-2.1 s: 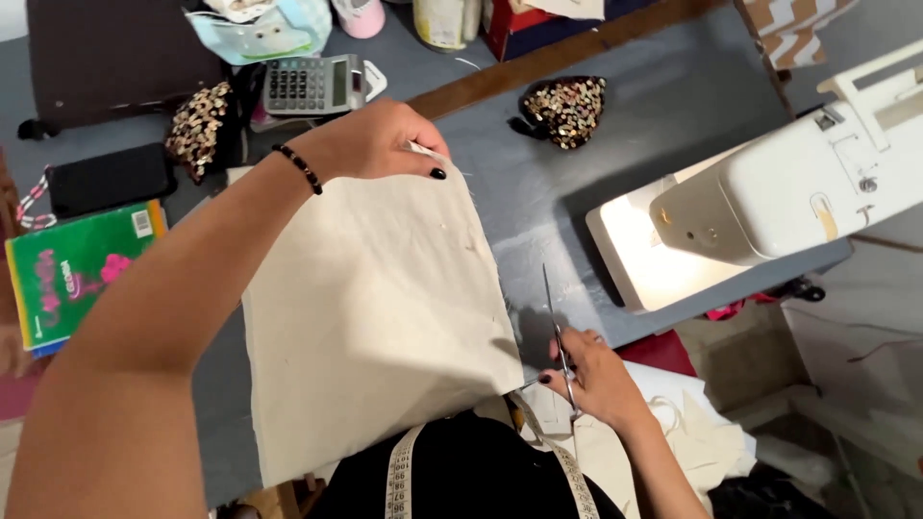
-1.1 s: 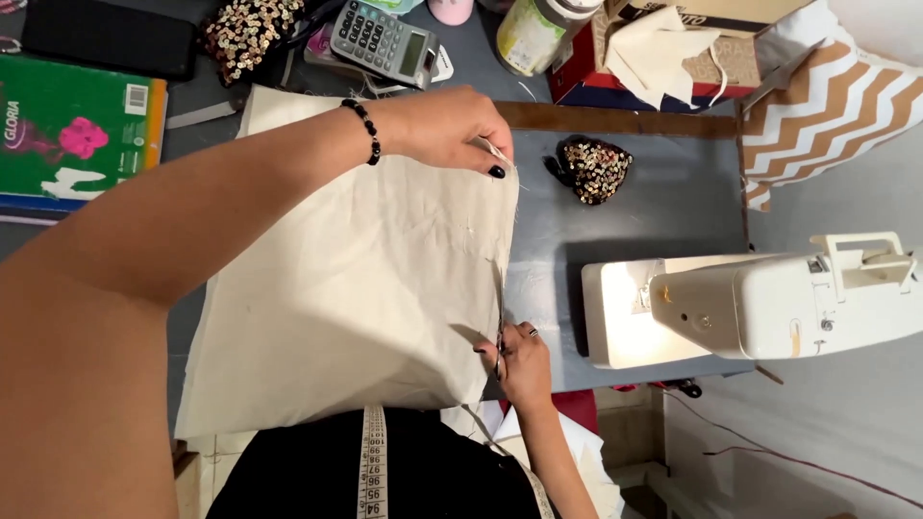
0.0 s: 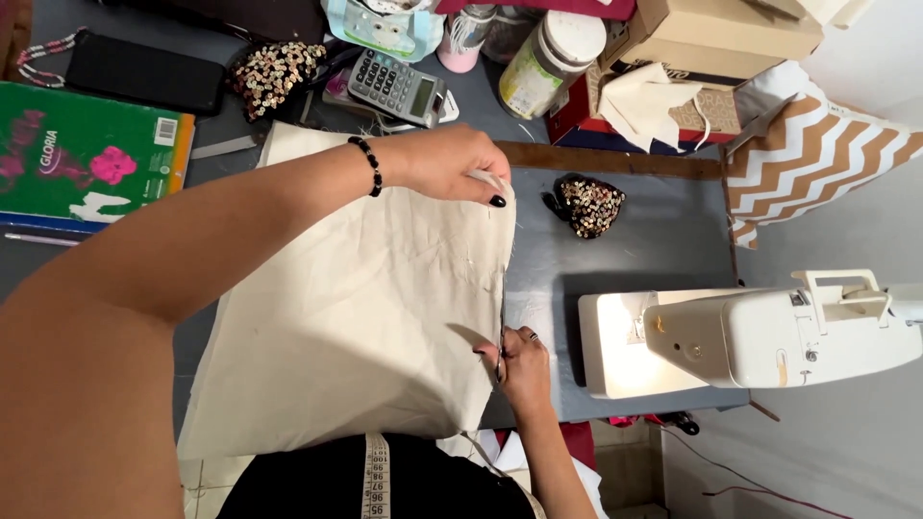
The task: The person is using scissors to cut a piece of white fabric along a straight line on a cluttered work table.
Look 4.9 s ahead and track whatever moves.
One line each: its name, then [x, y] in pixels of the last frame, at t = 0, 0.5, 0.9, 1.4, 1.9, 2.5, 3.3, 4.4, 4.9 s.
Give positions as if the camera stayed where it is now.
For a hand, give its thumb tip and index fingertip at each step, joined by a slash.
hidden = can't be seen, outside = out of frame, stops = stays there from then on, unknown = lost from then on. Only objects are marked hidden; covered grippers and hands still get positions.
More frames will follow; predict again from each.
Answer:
cream white fabric: [363, 288] [359, 293] [357, 292] [355, 293] [357, 291] [362, 292] [362, 287] [331, 319] [333, 289]
metal scissors: [502, 329] [502, 308] [504, 301] [506, 282] [513, 254] [522, 255] [523, 300] [525, 405] [573, 452]
left hand: [500, 204]/[487, 195] [500, 203]/[483, 196] [499, 200]/[485, 198] [498, 204]/[483, 194] [498, 205]/[495, 203] [509, 205]/[498, 205] [216, 384]/[175, 348] [274, 213]/[274, 192] [464, 398]/[480, 348]
right hand: [481, 345]/[503, 357] [476, 326]/[501, 331] [478, 323]/[502, 334] [481, 301]/[506, 310] [485, 286]/[515, 289] [495, 281]/[517, 288] [504, 322]/[512, 305] [505, 416]/[510, 432] [547, 460]/[545, 466]

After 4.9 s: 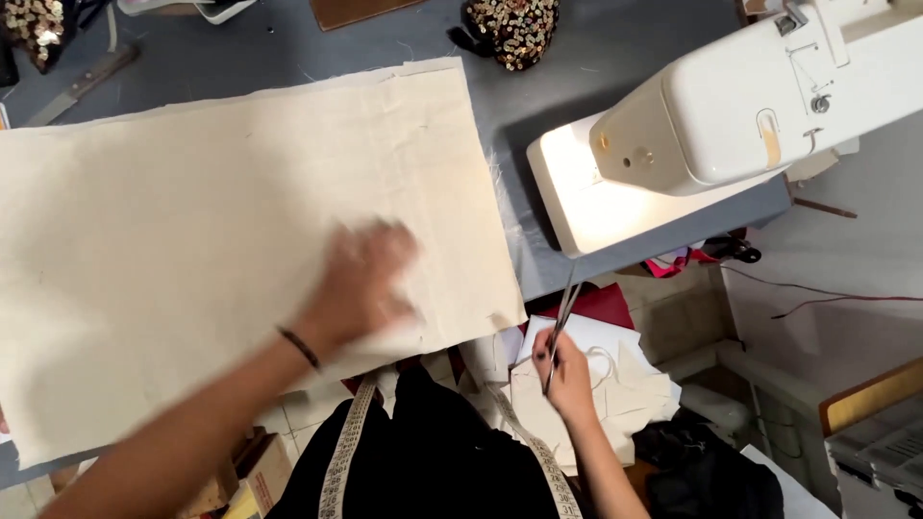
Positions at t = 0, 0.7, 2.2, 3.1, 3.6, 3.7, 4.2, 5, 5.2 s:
cream white fabric: [245, 238] [236, 248] [321, 260] [286, 219] [239, 256] [239, 256] [256, 290] [270, 370] [271, 373]
metal scissors: [560, 329] [561, 278] [548, 313] [447, 470] [498, 406] [501, 402] [492, 432] [456, 459] [459, 457]
left hand: [414, 308]/[413, 250] [440, 313]/[446, 268] [204, 420]/[254, 387] [103, 212]/[126, 214] [368, 450]/[376, 403] [389, 392]/[377, 362] [423, 390]/[415, 371] [444, 437]/[440, 433] [447, 438]/[443, 432]
right hand: [530, 344]/[533, 350] [492, 297]/[503, 305] [534, 332]/[543, 338] [436, 499]/[440, 503] [483, 426]/[482, 429] [484, 424]/[486, 426] [481, 459]/[481, 457] [447, 490]/[451, 487] [448, 485]/[452, 484]

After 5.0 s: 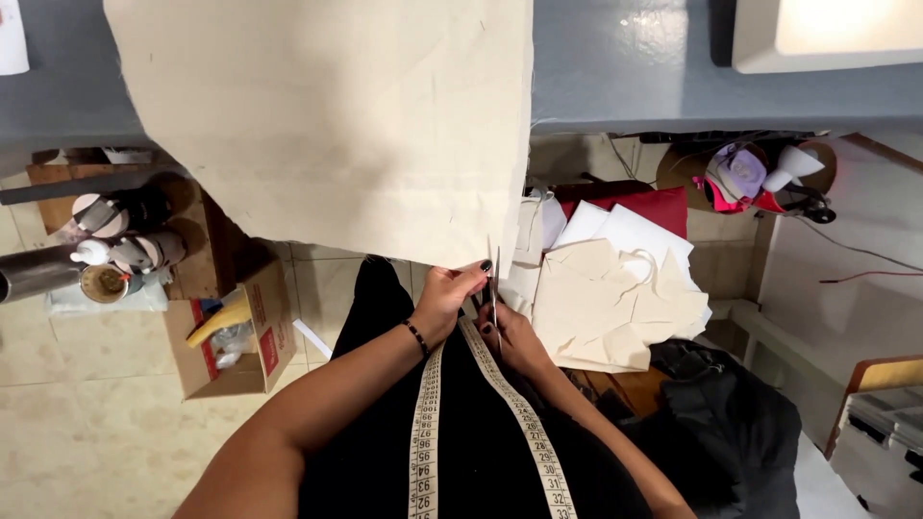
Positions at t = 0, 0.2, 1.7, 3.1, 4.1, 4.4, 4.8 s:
cream white fabric: [332, 87] [336, 85] [321, 54] [308, 86] [318, 64] [329, 55] [323, 26]
metal scissors: [493, 296] [497, 295] [515, 292] [520, 277] [522, 252] [524, 255] [534, 240]
left hand: [490, 268]/[483, 264] [495, 267]/[488, 263] [500, 266]/[494, 283] [505, 284]/[502, 286] [513, 287]/[508, 262] [509, 286]/[505, 266] [503, 283]/[506, 281]
right hand: [478, 320]/[479, 322] [481, 317]/[481, 320] [501, 317]/[501, 325] [503, 295]/[504, 308] [507, 269]/[507, 282] [507, 272]/[507, 289] [518, 263]/[517, 277]

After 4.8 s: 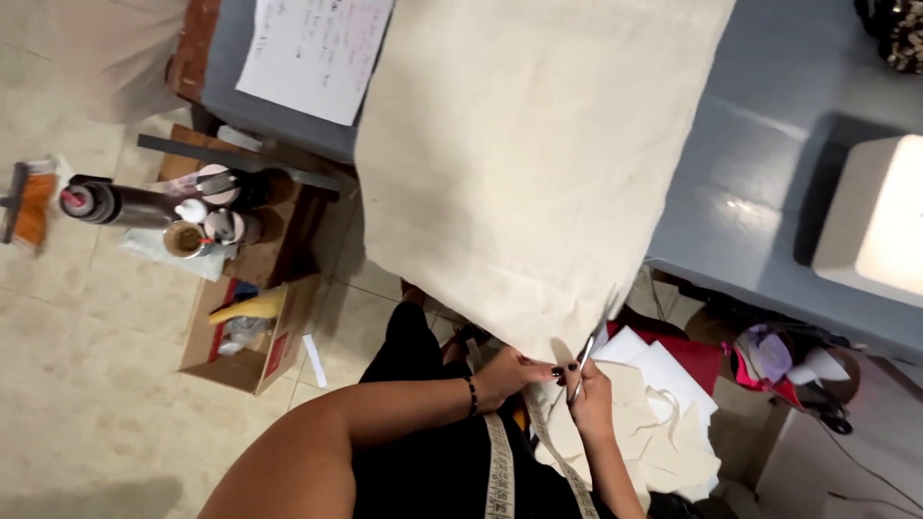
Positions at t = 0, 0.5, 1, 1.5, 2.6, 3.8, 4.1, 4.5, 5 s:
cream white fabric: [526, 137] [485, 152] [482, 148] [479, 147] [481, 133] [484, 140] [482, 136] [481, 137] [507, 67]
metal scissors: [590, 346] [588, 339] [590, 338] [595, 328] [605, 318] [617, 298] [622, 286] [622, 284] [628, 267]
left hand: [555, 375]/[557, 374] [568, 373]/[564, 359] [568, 374]/[565, 355] [563, 372]/[563, 356] [549, 382]/[554, 360] [546, 383]/[552, 360] [543, 385]/[547, 364] [540, 376]/[545, 356] [583, 256]/[574, 259]
right hand: [571, 362]/[561, 373] [569, 353]/[562, 373] [570, 351]/[566, 369] [576, 337]/[571, 354] [585, 332]/[594, 358] [600, 310]/[604, 337] [607, 298]/[614, 327] [604, 298]/[603, 329] [607, 283]/[601, 306]

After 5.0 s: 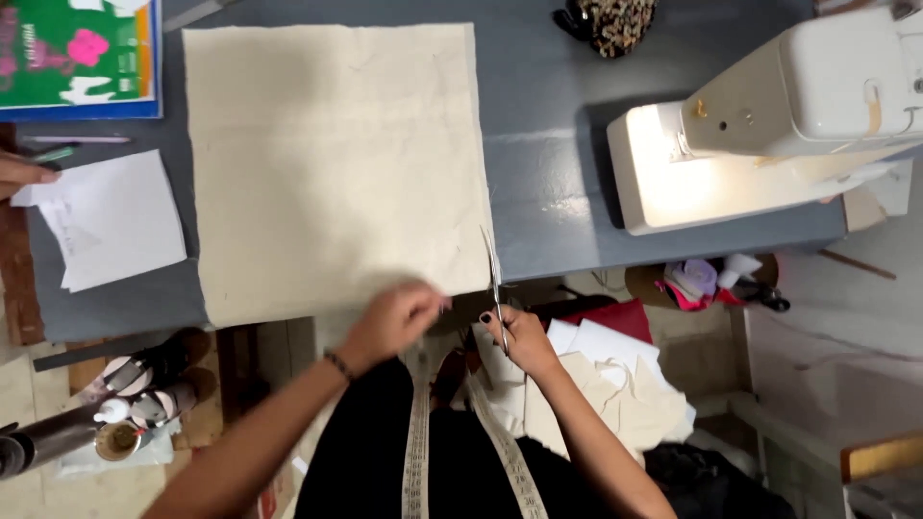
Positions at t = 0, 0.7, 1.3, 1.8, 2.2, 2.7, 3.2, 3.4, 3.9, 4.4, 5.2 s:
cream white fabric: [339, 170] [339, 170] [339, 170] [340, 182] [339, 180] [341, 155] [335, 143] [331, 134] [327, 141] stops
metal scissors: [496, 293] [494, 309] [495, 284] [499, 291] [496, 276] [495, 285] [493, 262] [491, 257] [487, 254] [486, 248] [475, 217]
left hand: [440, 312]/[437, 315] [458, 168]/[475, 134] [455, 112]/[469, 74] [455, 89]/[446, 40] [459, 75]/[450, 50] [451, 22]/[450, 16] [438, 2]/outside outside outside outside outside
right hand: [484, 315]/[492, 334] [477, 316]/[485, 340] [480, 294]/[501, 323] [487, 298]/[496, 327] [484, 287]/[489, 315] [483, 298]/[490, 319] [479, 275]/[497, 294] [476, 273]/[493, 288] [474, 272]/[486, 286] [470, 264]/[488, 279] [452, 234]/[478, 247]

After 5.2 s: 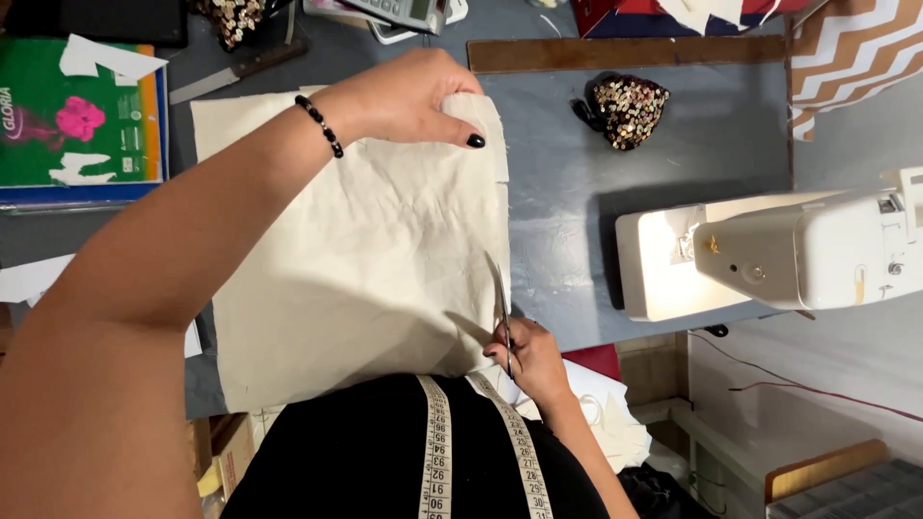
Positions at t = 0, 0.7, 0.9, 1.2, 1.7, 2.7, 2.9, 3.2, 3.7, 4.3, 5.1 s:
metal scissors: [506, 324] [504, 300] [503, 289] [506, 285] [502, 260] [507, 231] [505, 225] [506, 215] [507, 186] [517, 170] [559, 193]
left hand: [477, 142]/[479, 135] [478, 144]/[476, 136] [478, 146]/[476, 142] [485, 146]/[474, 133] [487, 150]/[481, 136] [485, 139]/[453, 128] [485, 142]/[449, 126] [486, 145]/[446, 125] [481, 132]/[477, 124] [500, 133]/[485, 133] [386, 262]/[391, 213]
right hand: [487, 346]/[505, 349] [487, 330]/[504, 331] [479, 314]/[503, 317] [481, 309]/[500, 313] [478, 287]/[500, 289] [484, 262]/[509, 271] [480, 251]/[505, 255] [481, 239]/[508, 247] [482, 217]/[511, 218] [489, 201]/[518, 208] [524, 242]/[541, 206]

